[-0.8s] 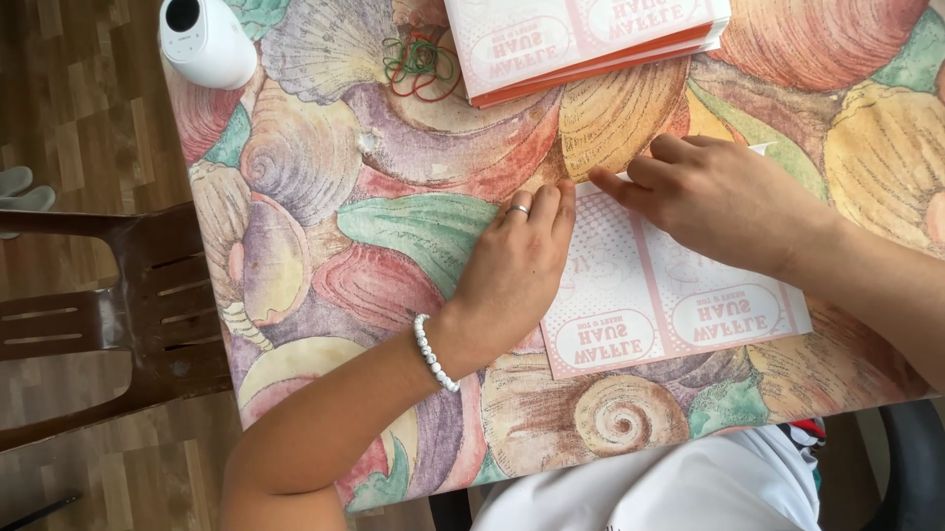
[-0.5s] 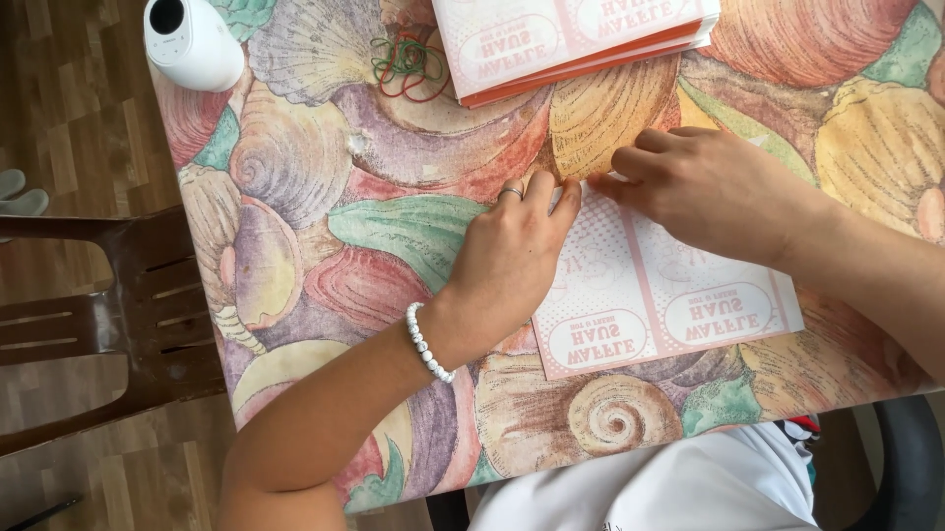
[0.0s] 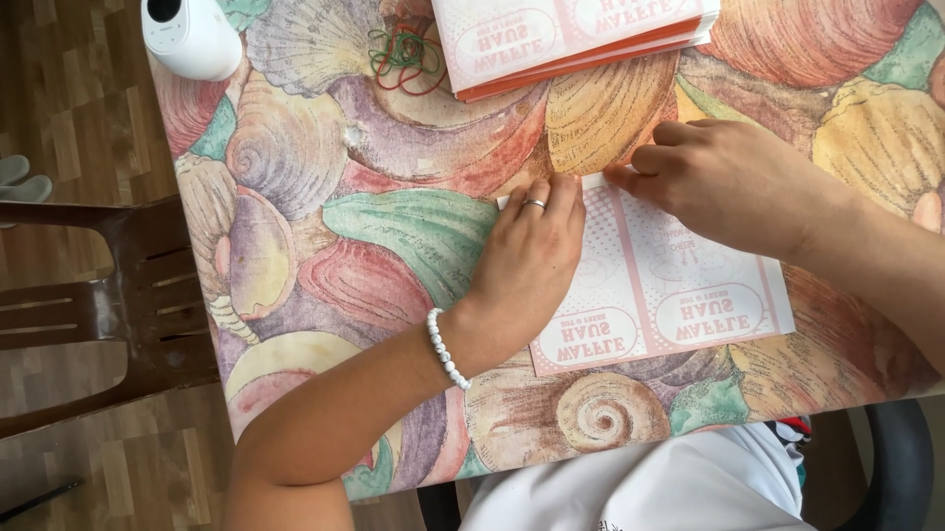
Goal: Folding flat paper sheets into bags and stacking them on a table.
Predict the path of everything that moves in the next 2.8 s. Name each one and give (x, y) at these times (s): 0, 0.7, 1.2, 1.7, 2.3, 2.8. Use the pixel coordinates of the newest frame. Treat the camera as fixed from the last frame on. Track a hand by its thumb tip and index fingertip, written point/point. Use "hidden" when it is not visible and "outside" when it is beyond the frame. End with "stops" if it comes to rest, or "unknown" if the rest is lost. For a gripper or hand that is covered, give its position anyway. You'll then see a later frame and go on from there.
left hand: (562, 221)/(573, 183) (563, 214)/(604, 169) (595, 230)/(598, 193) (603, 208)/(642, 166) (596, 215)/(618, 171) (522, 217)/(566, 183)
right hand: (652, 180)/(621, 177) (701, 172)/(642, 165) (716, 169)/(672, 158) (702, 171)/(679, 162) (694, 189)/(654, 172) (615, 204)/(584, 199)

